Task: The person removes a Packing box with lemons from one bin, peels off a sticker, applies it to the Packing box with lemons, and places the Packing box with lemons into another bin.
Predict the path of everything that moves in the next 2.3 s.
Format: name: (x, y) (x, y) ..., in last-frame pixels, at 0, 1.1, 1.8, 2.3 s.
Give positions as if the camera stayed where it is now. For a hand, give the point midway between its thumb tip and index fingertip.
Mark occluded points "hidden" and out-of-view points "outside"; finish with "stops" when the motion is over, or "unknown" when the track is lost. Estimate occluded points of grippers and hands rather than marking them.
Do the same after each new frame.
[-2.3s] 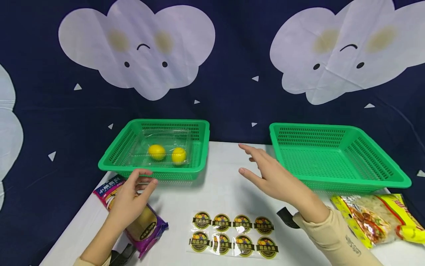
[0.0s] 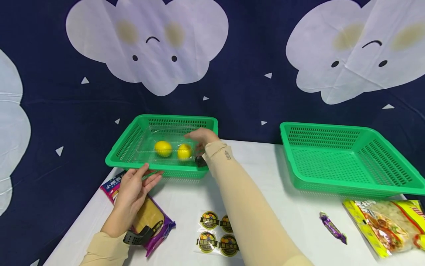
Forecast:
clear plastic box with two lemons: (169, 145) (162, 142) (165, 134) (178, 126)
right hand: (189, 136) (185, 132) (188, 128) (207, 122)

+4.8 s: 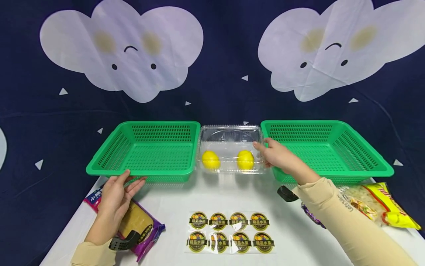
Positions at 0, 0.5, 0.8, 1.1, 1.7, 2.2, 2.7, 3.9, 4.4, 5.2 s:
clear plastic box with two lemons: (231, 149) (228, 161) (228, 167) (229, 173) (230, 176) (230, 175) (230, 171) (231, 169) (231, 164) (232, 164)
right hand: (259, 141) (260, 151) (260, 158) (263, 162) (261, 162) (256, 167) (255, 168) (259, 163) (261, 160) (261, 164)

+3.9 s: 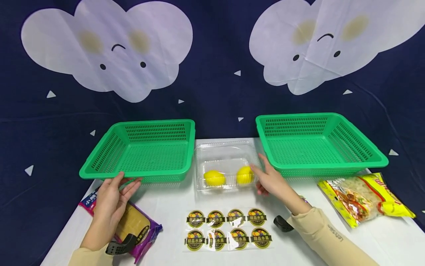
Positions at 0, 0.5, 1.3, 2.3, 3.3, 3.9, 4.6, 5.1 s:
left hand: (122, 173) (122, 173) (122, 173) (134, 181) (179, 207) (182, 212) (187, 215) (189, 219)
right hand: (255, 159) (256, 156) (257, 161) (262, 171) (205, 222) (205, 224) (205, 224) (202, 221)

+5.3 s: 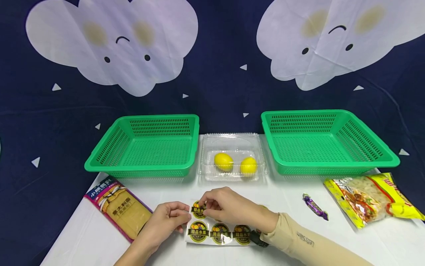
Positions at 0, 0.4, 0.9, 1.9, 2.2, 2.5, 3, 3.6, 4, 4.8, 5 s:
round black and gold sticker: (199, 210) (199, 209) (199, 209) (202, 211) (204, 211) (204, 211) (205, 209) (206, 205) (207, 203) (205, 197) (204, 190)
left hand: (192, 214) (192, 214) (192, 213) (191, 215) (191, 216) (191, 216) (189, 214) (196, 209) (202, 205) (200, 198) (198, 191)
right hand: (203, 212) (196, 207) (194, 207) (198, 208) (201, 207) (203, 206) (206, 204) (207, 201) (208, 198) (207, 191) (211, 186)

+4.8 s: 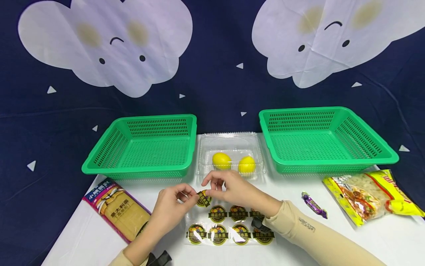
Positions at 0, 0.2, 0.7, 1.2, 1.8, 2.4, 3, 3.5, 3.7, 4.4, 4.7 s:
round black and gold sticker: (203, 198) (202, 191) (203, 178) (207, 175) (211, 175) (220, 165) (229, 145) stops
left hand: (198, 199) (196, 192) (196, 180) (200, 178) (202, 176) (211, 167) (221, 147) (220, 148) stops
right hand: (205, 191) (209, 186) (213, 188) (216, 184) (220, 184) (230, 171) (240, 148) stops

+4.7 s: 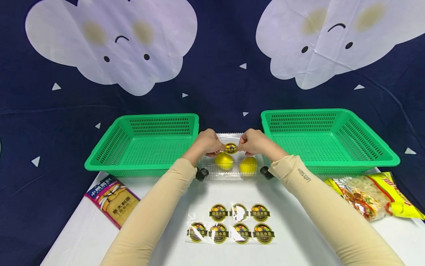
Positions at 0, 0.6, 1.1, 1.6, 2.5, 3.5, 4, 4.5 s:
left hand: (222, 151) (223, 149) (223, 151) (219, 153) (219, 154) (200, 181) (198, 170) (204, 171)
right hand: (242, 150) (239, 149) (237, 151) (238, 156) (243, 158) (324, 164) (344, 172) (345, 166)

